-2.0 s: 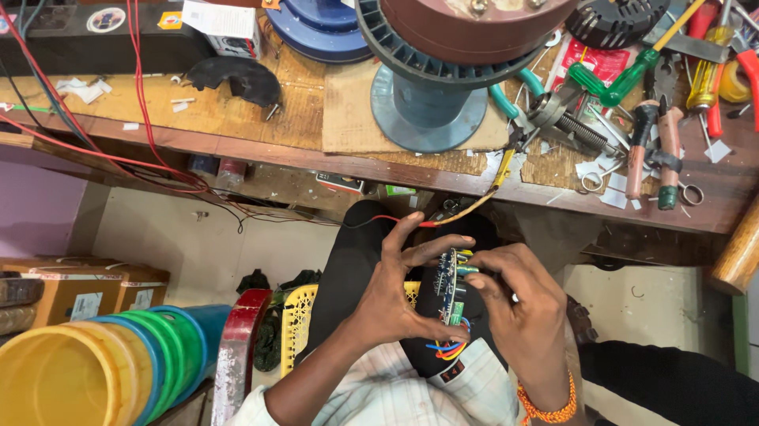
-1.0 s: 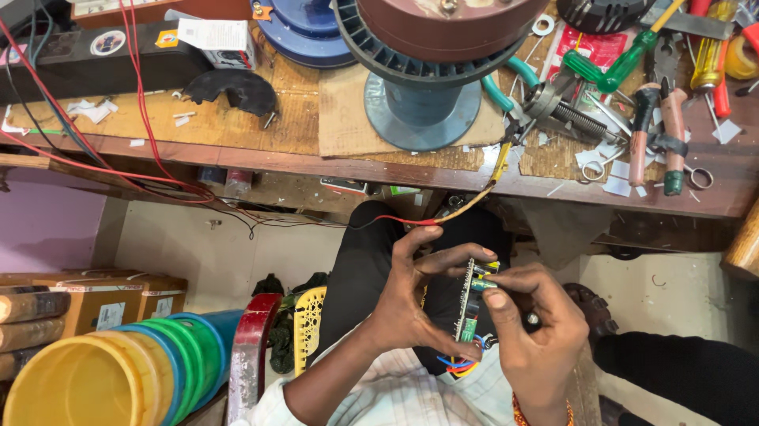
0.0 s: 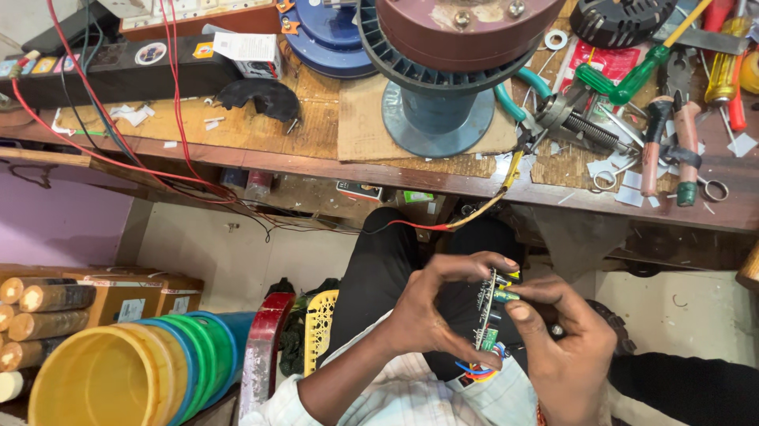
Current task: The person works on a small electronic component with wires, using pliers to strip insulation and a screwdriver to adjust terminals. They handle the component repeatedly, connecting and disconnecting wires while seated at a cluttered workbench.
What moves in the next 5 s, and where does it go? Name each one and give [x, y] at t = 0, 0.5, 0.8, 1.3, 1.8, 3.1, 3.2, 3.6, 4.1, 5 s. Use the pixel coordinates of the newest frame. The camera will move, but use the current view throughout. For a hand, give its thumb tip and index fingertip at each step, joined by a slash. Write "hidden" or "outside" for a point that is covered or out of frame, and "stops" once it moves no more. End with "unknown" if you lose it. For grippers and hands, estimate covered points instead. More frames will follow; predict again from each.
C-shaped circuit board with wires: [489, 311] [493, 321] [439, 263] [397, 263] [418, 259] [407, 258] [380, 236] [321, 94] [339, 94] [328, 96]
small green capacitor: [505, 296] [528, 290] [541, 287] [560, 282] [608, 264] [495, 263] [501, 261] [514, 254] [525, 251] [448, 290]
left hand: [496, 367]/[477, 272] [504, 384]/[491, 288] [423, 312]/[411, 204] [351, 277]/[397, 224] [378, 252]/[428, 221] [381, 267]/[417, 217] [375, 271]/[389, 199] [365, 131]/[297, 59] [353, 135]/[336, 78] [442, 300]/[453, 257]
right hand: [514, 305]/[519, 295] [525, 315]/[538, 307] [704, 259]/[676, 253] [567, 296]/[574, 259] [627, 270]/[600, 272] [497, 273]/[499, 255] [502, 272]/[501, 256] [525, 255]/[508, 253] [537, 253]/[519, 248] [615, 203]/[647, 160]

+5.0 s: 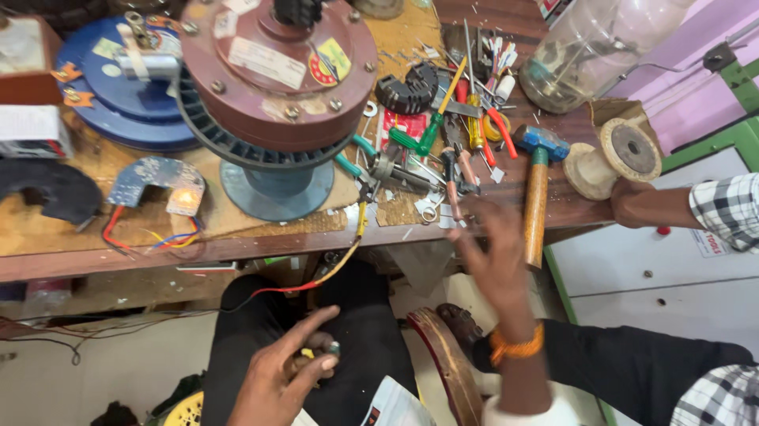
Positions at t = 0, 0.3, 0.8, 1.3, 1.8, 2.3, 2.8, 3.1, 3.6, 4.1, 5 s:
small green capacitor: [333, 349] [289, 355] [268, 349] [285, 323] [270, 301] [304, 310] [305, 321] [321, 330] [318, 321] [310, 321] [305, 315]
steel scissors: [447, 198] [447, 198] [447, 198] [505, 205] [288, 361] [323, 373] [371, 393] [367, 393] [371, 390] [362, 390] [359, 393]
pink-handled pliers: [458, 169] [469, 167] [478, 153] [471, 153] stops
left hand: [329, 362]/[330, 314] [286, 362]/[286, 338] [266, 356]/[269, 334] [278, 336]/[287, 313] [258, 311]/[273, 302] [288, 316]/[306, 301] [295, 328]/[311, 308] [310, 334]/[328, 316] [307, 326]/[325, 306] [300, 324]/[320, 316] [290, 319]/[316, 308]
right hand: [442, 236]/[453, 202] [471, 208]/[481, 160] [479, 193]/[463, 165] [523, 242]/[504, 192] [354, 385]/[345, 363] [364, 419]/[349, 370] outside outside outside outside outside

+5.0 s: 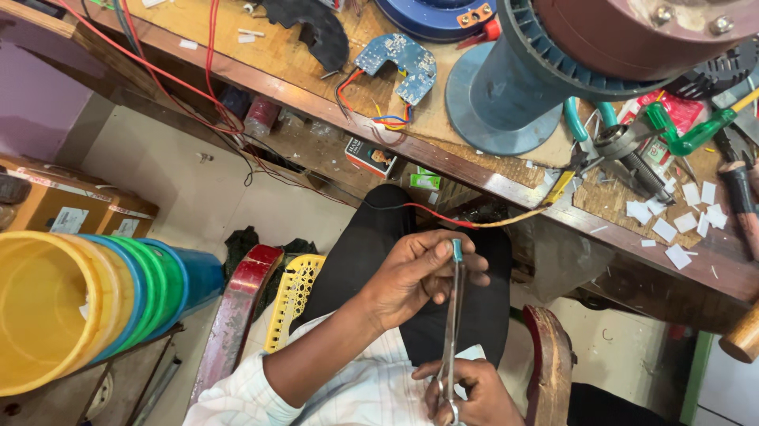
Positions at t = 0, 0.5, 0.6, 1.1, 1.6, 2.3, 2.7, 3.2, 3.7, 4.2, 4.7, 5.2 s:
small green capacitor: [457, 250] [466, 264] [462, 264] [462, 259] [460, 268] [467, 268] [462, 263] [459, 268] [461, 269] [459, 261] [449, 258] [447, 261]
steel scissors: [451, 343] [461, 346] [456, 346] [459, 343] [459, 349] [474, 349] [473, 349] [469, 352] [469, 353] [465, 348] [462, 345] [458, 347]
left hand: [443, 245]/[468, 249] [444, 255]/[473, 266] [451, 265]/[472, 260] [454, 262]/[469, 246] [450, 269]/[464, 255] [453, 265]/[473, 252] [451, 261]/[465, 248] [449, 264]/[462, 252] [453, 266]/[467, 254] [448, 263]/[467, 262] [439, 259]/[458, 260] [438, 263]/[456, 263]
right hand: [428, 413]/[424, 381] [438, 415]/[434, 382] [437, 411]/[432, 379] [439, 410]/[431, 382] [444, 425]/[434, 388] [468, 413]/[451, 403] [464, 419]/[451, 404] [462, 425]/[448, 408] [455, 421]/[454, 407] [452, 424]/[448, 401] [449, 412]/[447, 401] [446, 407]/[448, 399]

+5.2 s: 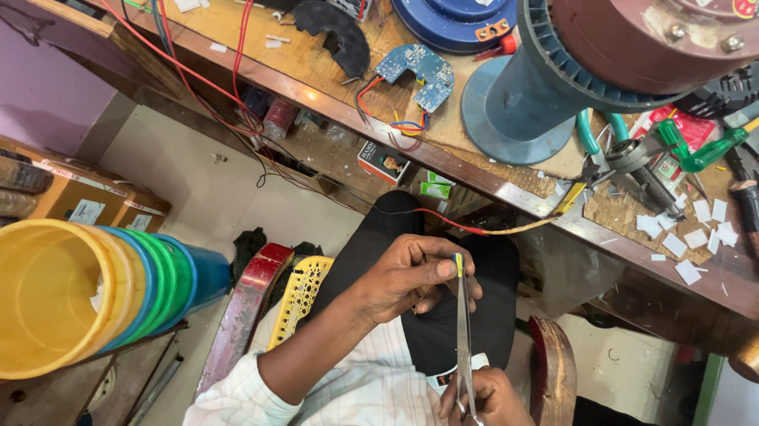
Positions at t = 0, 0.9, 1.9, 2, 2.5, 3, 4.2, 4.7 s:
steel scissors: [464, 355] [463, 351] [456, 349] [457, 350] [452, 344] [445, 342] [455, 344] [456, 348]
left hand: [450, 266]/[466, 268] [448, 262]/[467, 266] [451, 263]/[468, 265] [452, 266]/[469, 267] [450, 250]/[466, 257] [446, 251]/[463, 258] [447, 253]/[462, 260] [450, 260]/[466, 267]
right hand: [450, 415]/[451, 407] [451, 414]/[447, 406] [435, 394]/[432, 394] [453, 383]/[432, 391] [438, 392]/[428, 392] [428, 391]/[426, 391] [445, 387]/[430, 378] [437, 405]/[434, 400]

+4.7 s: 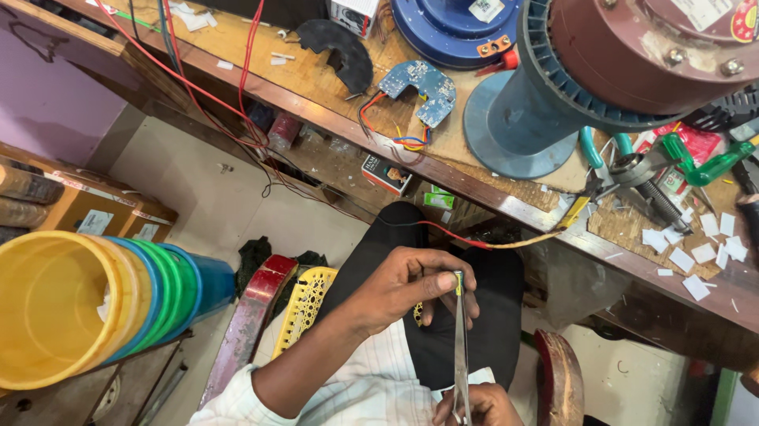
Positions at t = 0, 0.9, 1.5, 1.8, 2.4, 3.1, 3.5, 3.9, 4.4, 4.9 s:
small green capacitor: [458, 283] [454, 284] [445, 276] [445, 272] [452, 281] [450, 283] [448, 286] [449, 286] [453, 287] [455, 292]
steel scissors: [460, 364] [459, 369] [460, 365] [459, 370] [464, 366] [466, 365] [466, 367] [465, 368] [470, 368] [474, 372]
left hand: [452, 279]/[469, 285] [451, 284]/[470, 286] [437, 269]/[466, 277] [436, 264]/[465, 270] [441, 273]/[470, 283] [440, 276]/[470, 284] [437, 279]/[465, 289] [438, 279]/[466, 290] [442, 282]/[471, 290] [446, 287]/[473, 297]
right hand: [441, 423]/[438, 417] [446, 425]/[440, 409] outside/[438, 411] outside/[437, 420] outside/[444, 417] outside/[443, 421] outside/[446, 422] outside/[446, 422] outside/[452, 425] [460, 425]/[464, 423]

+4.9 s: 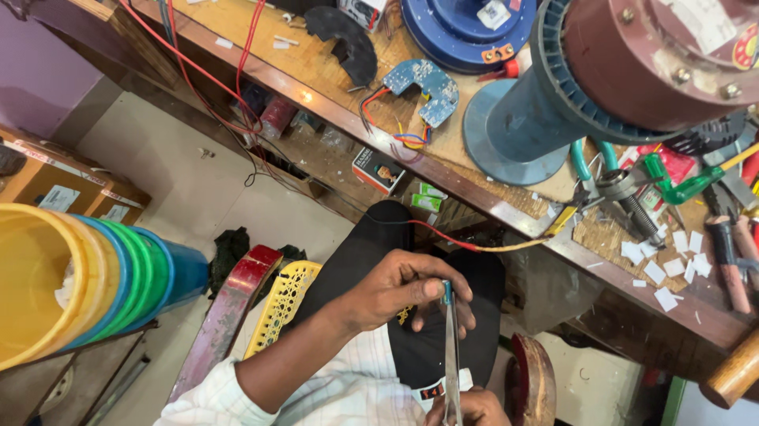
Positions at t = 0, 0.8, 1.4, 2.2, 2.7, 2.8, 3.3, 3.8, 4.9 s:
steel scissors: [452, 373] [453, 371] [449, 372] [453, 369] [449, 370] [448, 369] [444, 372] [442, 369] [433, 343]
right hand: [436, 425]/[440, 422] [435, 415]/[428, 412] [463, 405]/[425, 411] [436, 423]/[430, 416] [439, 417]/[427, 417] [434, 422]/[429, 418] [478, 398]/[426, 417] [469, 405]/[423, 416] [575, 334]/[537, 330]

